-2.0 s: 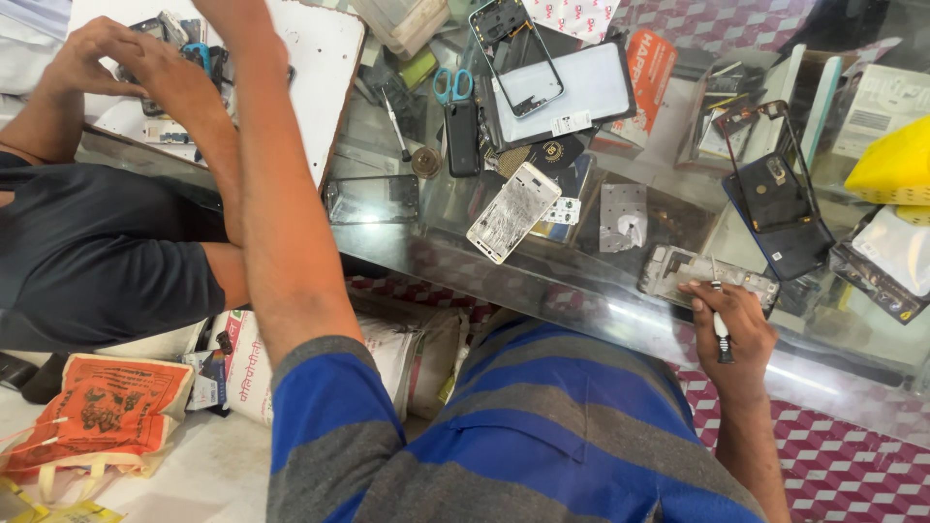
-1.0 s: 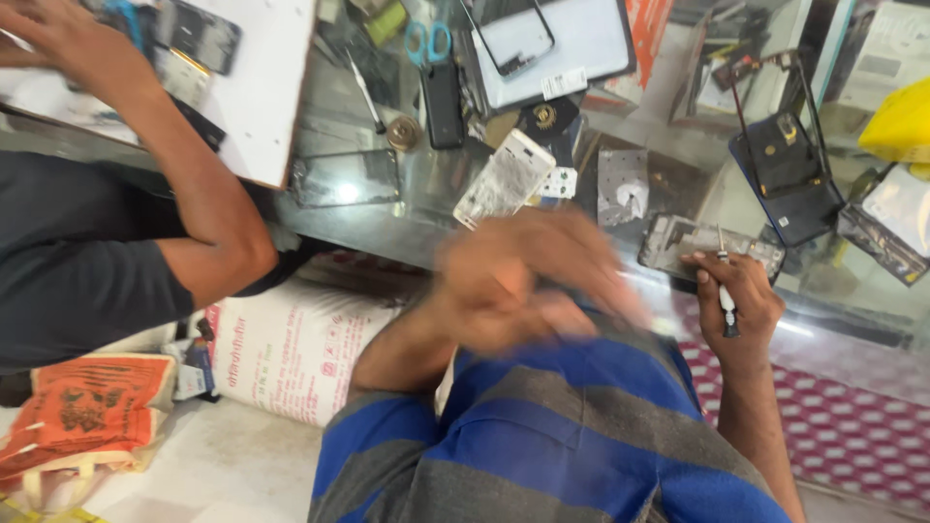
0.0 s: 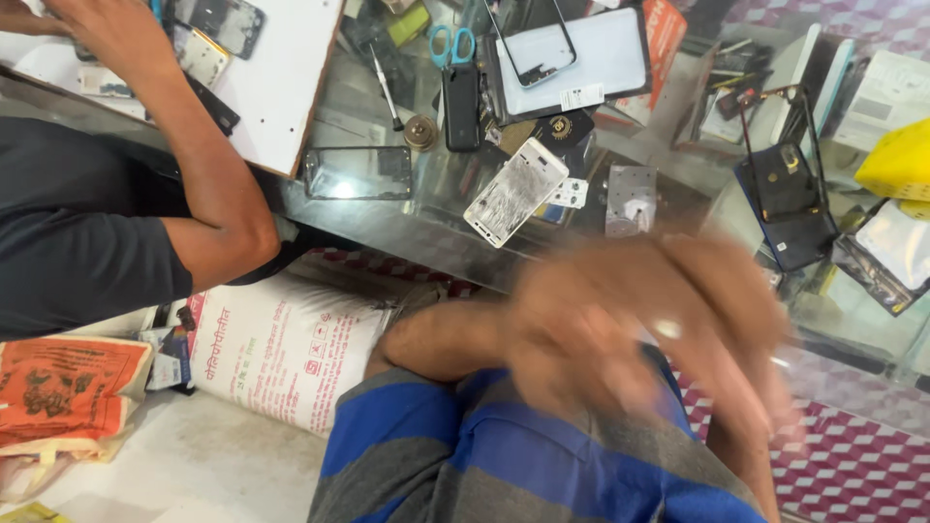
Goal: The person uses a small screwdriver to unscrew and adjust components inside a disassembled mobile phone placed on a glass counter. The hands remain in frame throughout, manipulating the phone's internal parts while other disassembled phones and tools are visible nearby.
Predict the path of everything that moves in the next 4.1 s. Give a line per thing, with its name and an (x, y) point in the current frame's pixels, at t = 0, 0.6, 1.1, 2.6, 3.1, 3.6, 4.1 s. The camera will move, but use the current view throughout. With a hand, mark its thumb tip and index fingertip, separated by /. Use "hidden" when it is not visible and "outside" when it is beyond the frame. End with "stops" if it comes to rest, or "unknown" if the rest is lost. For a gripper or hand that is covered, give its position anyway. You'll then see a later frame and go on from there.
black and white precision screwdriver: hidden (735, 314) (739, 312) (732, 299) (728, 299) (725, 296) (721, 288)
left hand: (628, 510)/outside (696, 511)/outside (698, 517)/outside outside outside outside (805, 522)/(868, 508)
right hand: (705, 289)/(714, 280) (714, 283)/(709, 276) (718, 279)/(714, 270) (712, 268)/(707, 267) (708, 269)/(702, 266) (704, 265)/(698, 265) (699, 259)/(694, 258)

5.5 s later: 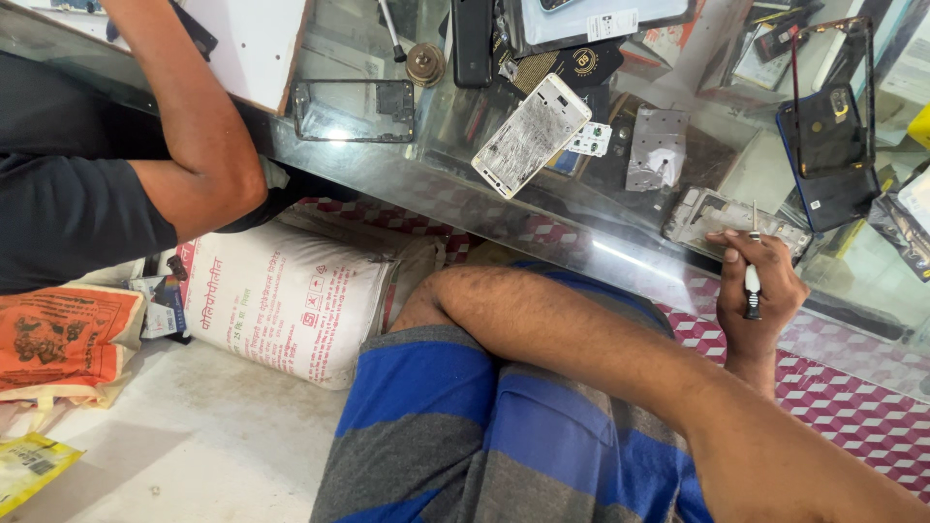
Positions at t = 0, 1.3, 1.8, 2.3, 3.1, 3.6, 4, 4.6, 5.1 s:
black and white precision screwdriver: (753, 276) (732, 283) (783, 332) (750, 341) (713, 299) (704, 299) stops
grey phone chassis with dark rim: (737, 230) (737, 230) (737, 230) (737, 230) (758, 254) (752, 250) stops
left hand: outside (493, 133)/(503, 163) (575, 246)/(552, 243) (604, 251)/(601, 232) (646, 266)/(683, 219) stops
right hand: (732, 242)/(728, 239) (716, 252)/(712, 245) (802, 314)/(805, 287) (759, 313)/(741, 270) (684, 274)/(695, 269) (679, 267)/(693, 268) stops

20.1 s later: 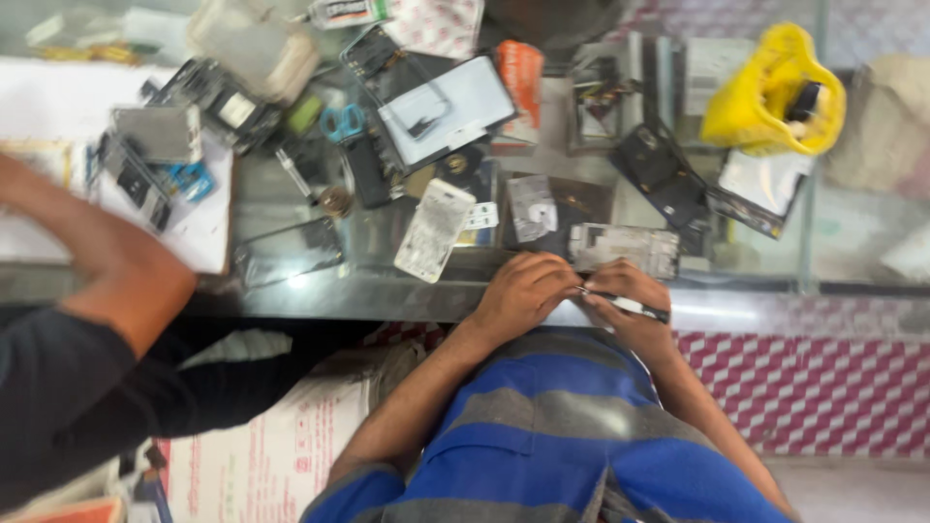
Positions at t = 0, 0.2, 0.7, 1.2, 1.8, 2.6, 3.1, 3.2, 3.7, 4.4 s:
black and white precision screwdriver: (625, 304) (633, 306) (662, 338) (653, 320) (689, 335) (688, 336) (692, 329) (694, 327) (688, 331) (673, 326)
grey phone chassis with dark rim: (623, 250) (623, 250) (623, 250) (623, 250) (623, 250) (666, 296) (660, 295) (661, 294) (649, 295) (649, 295)
left hand: (577, 294)/(577, 281) (579, 297)/(577, 286) (586, 317)/(589, 310) (573, 301)/(578, 295) (552, 298)/(542, 309) (622, 305)/(626, 288) (619, 287)/(623, 282) (621, 288)/(621, 283) (513, 381)/(487, 375) (572, 335)/(578, 301)
right hand: (586, 299)/(594, 286) (594, 301)/(601, 289) (624, 328)/(631, 320) (619, 319)/(624, 309) (653, 326)/(657, 319) (653, 314)/(663, 310) (664, 308)/(671, 298) (665, 306)/(671, 296) (657, 314)/(665, 303) (646, 306)/(654, 296)

